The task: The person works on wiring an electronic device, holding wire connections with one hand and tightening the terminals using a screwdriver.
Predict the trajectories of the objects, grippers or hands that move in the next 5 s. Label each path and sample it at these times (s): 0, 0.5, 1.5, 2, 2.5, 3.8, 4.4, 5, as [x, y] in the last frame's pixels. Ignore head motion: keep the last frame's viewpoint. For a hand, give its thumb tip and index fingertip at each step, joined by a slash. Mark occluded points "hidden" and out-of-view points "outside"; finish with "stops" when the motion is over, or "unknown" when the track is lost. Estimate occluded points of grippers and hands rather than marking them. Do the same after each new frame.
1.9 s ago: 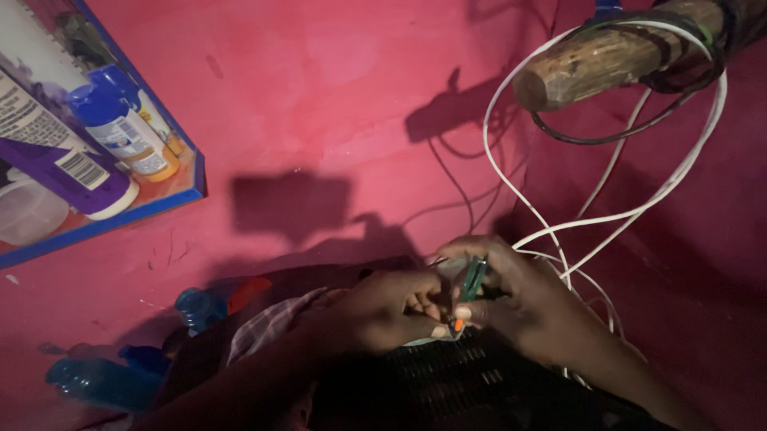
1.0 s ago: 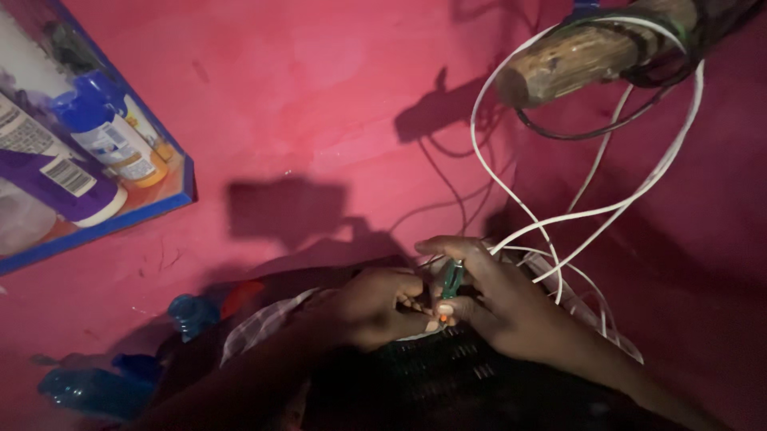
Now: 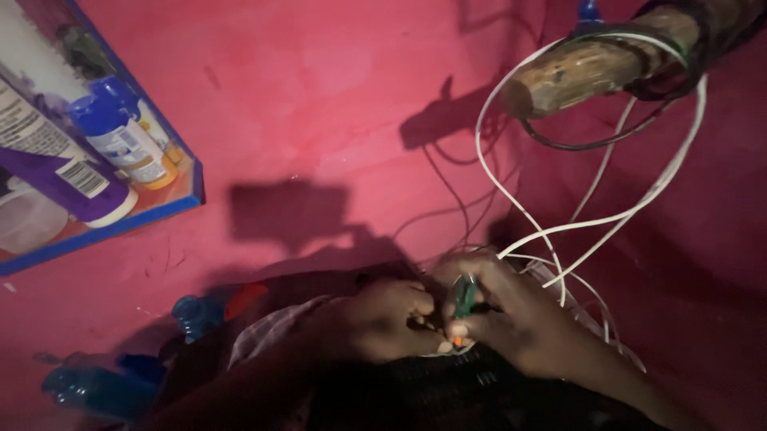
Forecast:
green and orange tester screwdriver: [464, 306] [495, 361] [483, 306] [463, 287] [458, 287] [481, 273] [472, 275] [468, 281]
small frayed beige wire bundle: [453, 350] [455, 376] [478, 379] [451, 338] [449, 330] [454, 318] [442, 314] [448, 330]
left hand: [449, 354]/[458, 342] [463, 378]/[484, 353] [460, 379]/[474, 367] [451, 337]/[460, 335] [431, 325]/[430, 314] [443, 320]/[438, 315] [432, 318]/[435, 313] [442, 328]/[443, 319]
right hand: [457, 324]/[442, 269] [484, 385]/[476, 353] [474, 327]/[455, 261] [454, 310]/[449, 257] [450, 303]/[449, 260] [468, 289]/[471, 237] [461, 293]/[465, 261] [454, 296]/[451, 250]

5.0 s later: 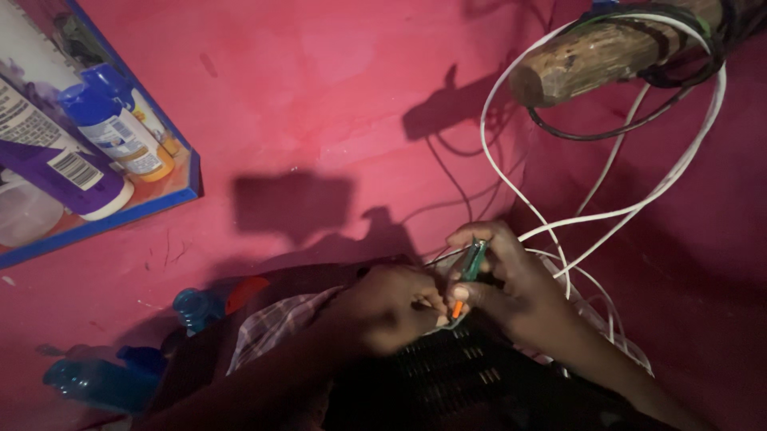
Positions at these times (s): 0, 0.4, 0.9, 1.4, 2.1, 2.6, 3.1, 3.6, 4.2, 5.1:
green and orange tester screwdriver: [470, 273] [484, 309] [514, 343] [499, 323] [487, 296] [470, 264] [466, 263] [466, 266] [460, 262] [477, 259]
small frayed beige wire bundle: [449, 323] [457, 346] [470, 370] [493, 395] [486, 370] [458, 319] [456, 313] [456, 316] [433, 288] [449, 311]
left hand: [443, 321]/[444, 312] [455, 349]/[453, 330] [469, 374]/[475, 346] [485, 400]/[484, 367] [479, 371]/[496, 359] [456, 321]/[455, 307] [447, 314]/[448, 298] [449, 319]/[448, 310] [426, 283]/[427, 275] [459, 308]/[448, 303]
right hand: [456, 289]/[453, 242] [470, 338]/[456, 303] [494, 372]/[489, 352] [496, 355]/[484, 265] [475, 321]/[456, 251] [458, 285]/[456, 234] [456, 284]/[451, 235] [458, 283]/[453, 239] [448, 280]/[444, 261] [468, 273]/[460, 229]

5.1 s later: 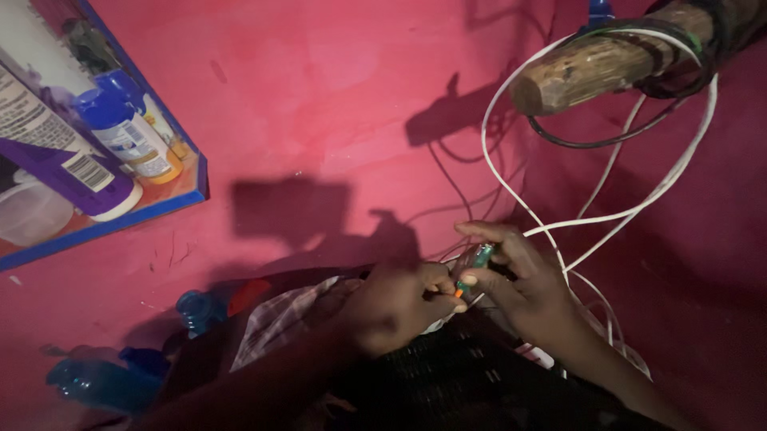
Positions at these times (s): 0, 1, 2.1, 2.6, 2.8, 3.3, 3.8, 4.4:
green and orange tester screwdriver: [476, 265] [498, 242] [471, 265] [461, 272] [467, 279] [481, 286] [490, 298] [477, 285]
small frayed beige wire bundle: [448, 316] hidden [442, 308] [450, 307] [455, 323] [478, 347] [491, 361] [471, 331]
left hand: [459, 312]/[447, 308] [401, 301]/[427, 284] [427, 300]/[435, 278] [427, 301]/[436, 277] [447, 311]/[447, 281] [483, 343]/[494, 280] [479, 353]/[492, 293] [465, 327]/[460, 286]
right hand: [467, 278]/[459, 235] [492, 251]/[505, 204] [472, 282]/[471, 240] [457, 291]/[453, 237] [466, 299]/[459, 242] [483, 311]/[472, 253] [491, 322]/[474, 259] [473, 303]/[464, 256]

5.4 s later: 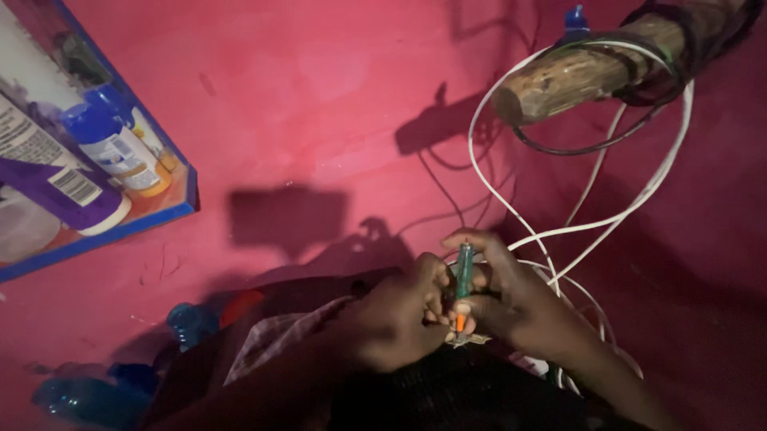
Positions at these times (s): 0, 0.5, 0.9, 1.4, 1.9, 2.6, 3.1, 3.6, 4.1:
green and orange tester screwdriver: [463, 285] [461, 283] [486, 313] [470, 275] [469, 280] [484, 265] [475, 281] [473, 286] [482, 262]
small frayed beige wire bundle: [465, 339] [458, 333] [482, 377] [455, 330] [459, 334] [465, 326] [466, 332] [466, 336] [423, 293]
left hand: [455, 333]/[444, 287] [446, 326]/[448, 280] [475, 364]/[482, 310] [447, 326]/[448, 277] [447, 330]/[442, 286] [446, 318]/[443, 278] [449, 322]/[448, 286] [450, 330]/[451, 295] [401, 293]/[405, 287]
right hand: [462, 309]/[451, 250] [458, 305]/[452, 254] [484, 337]/[461, 264] [469, 300]/[467, 238] [467, 301]/[463, 242] [473, 289]/[479, 225] [475, 300]/[472, 243] [473, 310]/[466, 256] [476, 284]/[490, 226]

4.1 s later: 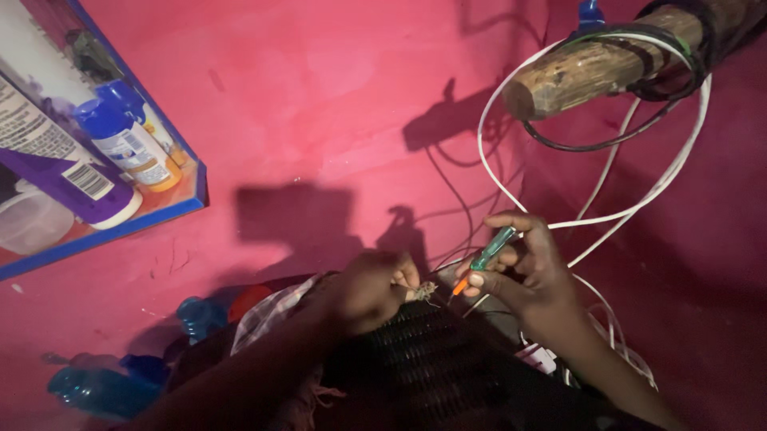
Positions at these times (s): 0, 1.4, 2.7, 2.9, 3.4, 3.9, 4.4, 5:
green and orange tester screwdriver: [483, 260] [489, 262] [553, 238] [561, 232] [544, 245] [472, 272] [431, 265] [422, 272]
small frayed beige wire bundle: [424, 291] [395, 298] [386, 278] [392, 269] [394, 291] [390, 281] [390, 294] [391, 293]
left hand: [402, 291]/[407, 285] [364, 308]/[375, 297] [375, 284]/[374, 279] [379, 270]/[378, 276] [397, 293]/[395, 295] [388, 281]/[392, 277] [384, 312]/[389, 304] [388, 307]/[385, 302]
right hand: [477, 281]/[491, 225] [486, 281]/[501, 217] [538, 252]/[591, 190] [550, 246]/[610, 183] [528, 258]/[581, 196] [461, 292]/[478, 233] [426, 279]/[440, 216] [414, 295]/[415, 233]

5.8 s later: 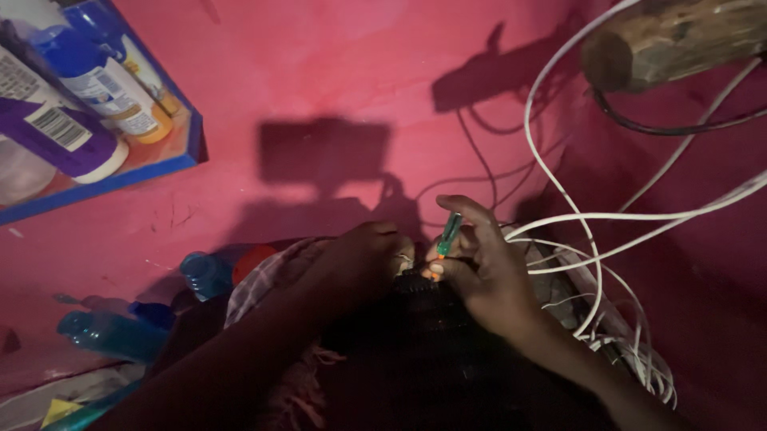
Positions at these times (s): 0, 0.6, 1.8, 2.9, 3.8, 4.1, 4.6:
green and orange tester screwdriver: [445, 243] [447, 244] [431, 255] [449, 246] [454, 250] [458, 243] [455, 248]
right hand: [431, 265]/[441, 201] [436, 265]/[453, 198] [431, 273]/[419, 215] [436, 267]/[447, 206] [442, 267]/[461, 209] [446, 258]/[471, 204] [443, 267]/[464, 207]

